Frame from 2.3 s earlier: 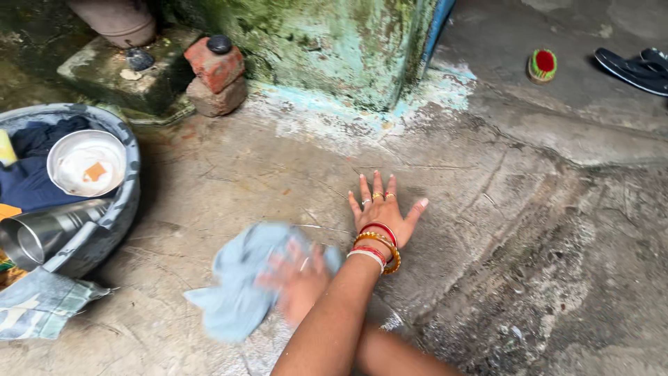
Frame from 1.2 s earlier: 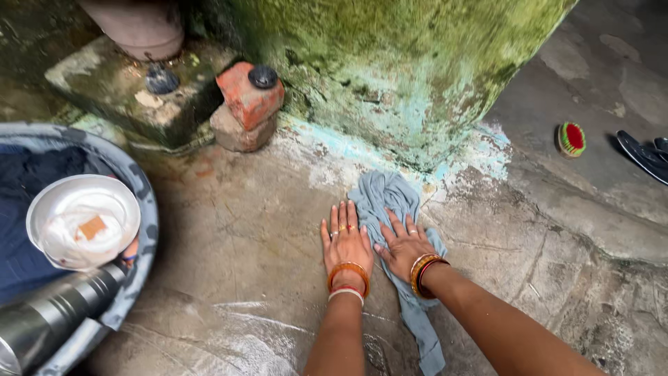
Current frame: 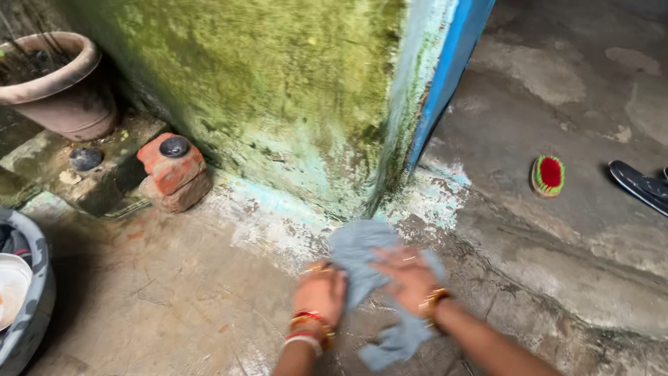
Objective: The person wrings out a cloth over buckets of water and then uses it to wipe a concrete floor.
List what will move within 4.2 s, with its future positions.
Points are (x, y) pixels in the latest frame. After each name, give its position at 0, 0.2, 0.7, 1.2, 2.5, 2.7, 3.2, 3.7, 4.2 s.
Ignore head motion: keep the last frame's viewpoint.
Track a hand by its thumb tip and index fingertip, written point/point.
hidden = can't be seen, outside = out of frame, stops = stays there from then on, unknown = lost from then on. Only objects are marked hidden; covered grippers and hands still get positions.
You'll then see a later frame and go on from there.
light blue cloth: (378, 272) (454, 225) (426, 249) (327, 254) (87, 269) (84, 269) (211, 272) (170, 341) outside
left hand: (339, 271)/(330, 266) (407, 282)/(379, 240) (377, 263)/(366, 250) (288, 272)/(269, 251) (98, 287)/(64, 288) (103, 286)/(69, 289) (168, 333)/(145, 308) outside outside/(100, 368)
right hand: (387, 286)/(372, 260) (445, 239)/(446, 217) (406, 277)/(397, 253) (322, 263)/(314, 239) (101, 276)/(83, 249) (100, 276)/(80, 253) (241, 260)/(229, 238) (192, 329)/(186, 293) outside

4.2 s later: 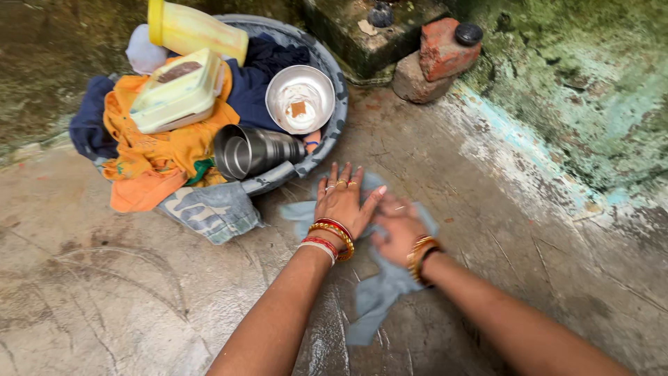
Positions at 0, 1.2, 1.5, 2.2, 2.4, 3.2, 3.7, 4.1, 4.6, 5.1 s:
light blue cloth: (378, 251) (317, 260) (453, 211) (218, 364) (218, 364) (218, 364) (218, 364) (218, 364) (136, 231) (244, 168)
grey basin of clothes and dishes: (224, 110) (224, 110) (224, 110) (224, 110) (224, 110) (374, 155) (439, 172) (454, 144) stops
left hand: (385, 191)/(359, 166) (336, 231)/(306, 193) (345, 234)/(318, 195) (258, 154)/(222, 109) (266, 206)/(235, 135) (359, 257)/(395, 205) (383, 304)/(404, 222) (152, 208)/(152, 176) (95, 211)/(76, 193) (194, 132)/(177, 115)
right hand: (381, 240)/(370, 218) (322, 236)/(310, 210) (453, 215)/(455, 186) (270, 213)/(261, 205) (313, 181)/(294, 162) (424, 274)/(427, 252) (433, 265)/(435, 234) (160, 266)/(172, 229) (144, 225)/(135, 197) (236, 153)/(257, 126)

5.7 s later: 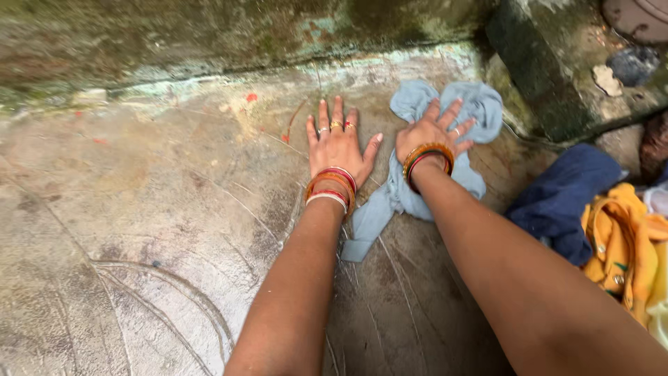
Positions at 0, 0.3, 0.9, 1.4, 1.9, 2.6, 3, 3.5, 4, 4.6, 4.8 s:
light blue cloth: (436, 146) (404, 145) (475, 118) (455, 45) (417, 67) (372, 113) (498, 203) (286, 222) (422, 182) (259, 149) (136, 233)
left hand: (379, 134)/(349, 102) (376, 117)/(343, 85) (385, 115)/(358, 81) (384, 104)/(354, 69) (384, 82)/(334, 47) (363, 131)/(332, 103) (391, 170)/(366, 120) (388, 120)/(344, 91) (238, 121)/(200, 85) (190, 128)/(170, 101) (89, 118)/(57, 99)
right hand: (410, 126)/(437, 96) (366, 139)/(358, 105) (445, 116)/(468, 79) (411, 63)/(443, 20) (375, 77)/(380, 40) (360, 123)/(369, 92) (525, 158)/(571, 155) (282, 247)/(287, 203) (413, 155)/(451, 130) (240, 120)/(268, 80) (113, 212)/(110, 173)

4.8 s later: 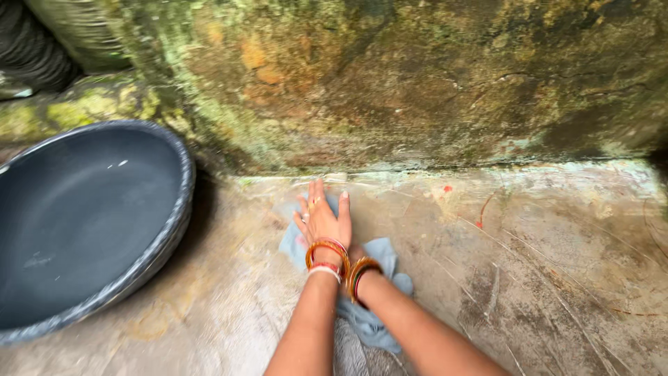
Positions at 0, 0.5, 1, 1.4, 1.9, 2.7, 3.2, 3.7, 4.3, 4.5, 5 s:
light blue cloth: (360, 272) (490, 273) (340, 241) (354, 311) (481, 312) (253, 362) (288, 316) (502, 306) (233, 351) (323, 336) (484, 352)
left hand: (343, 196)/(315, 182) (310, 246)/(288, 222) (305, 238)/(281, 212) (307, 243)/(288, 220) (272, 322)/(256, 288) (221, 313)/(209, 286) (265, 307)/(244, 286) (349, 319)/(325, 286) (356, 299)/(331, 271) (362, 292)/(336, 263) (375, 294)/(347, 262)
right hand: (327, 256)/(325, 229) (471, 248)/(483, 222) (315, 223)/(328, 192) (324, 308)/(311, 276) (456, 279)/(491, 257) outside/(199, 375) (263, 304)/(257, 275) (482, 292)/(501, 266) outside/(224, 352) (322, 311)/(323, 281) (455, 329)/(484, 302)

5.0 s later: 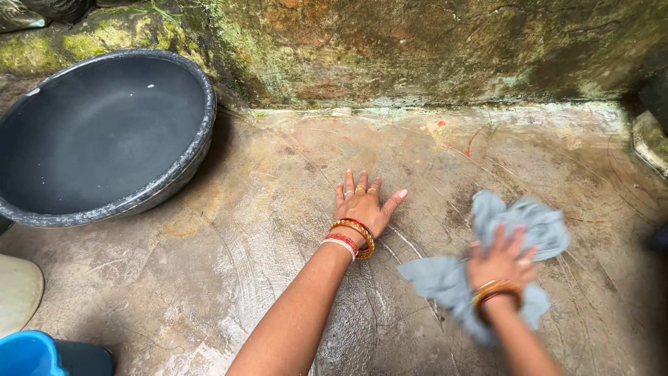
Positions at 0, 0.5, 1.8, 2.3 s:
light blue cloth: (496, 261) (344, 217) (376, 191) (487, 155)
left hand: (405, 194)/(376, 177) (396, 177)/(367, 163) (405, 152)/(376, 136) (468, 158)/(441, 136)
right hand: (471, 242)/(498, 220) (336, 231)/(334, 210) (385, 153)/(358, 145) (481, 145)/(478, 123)

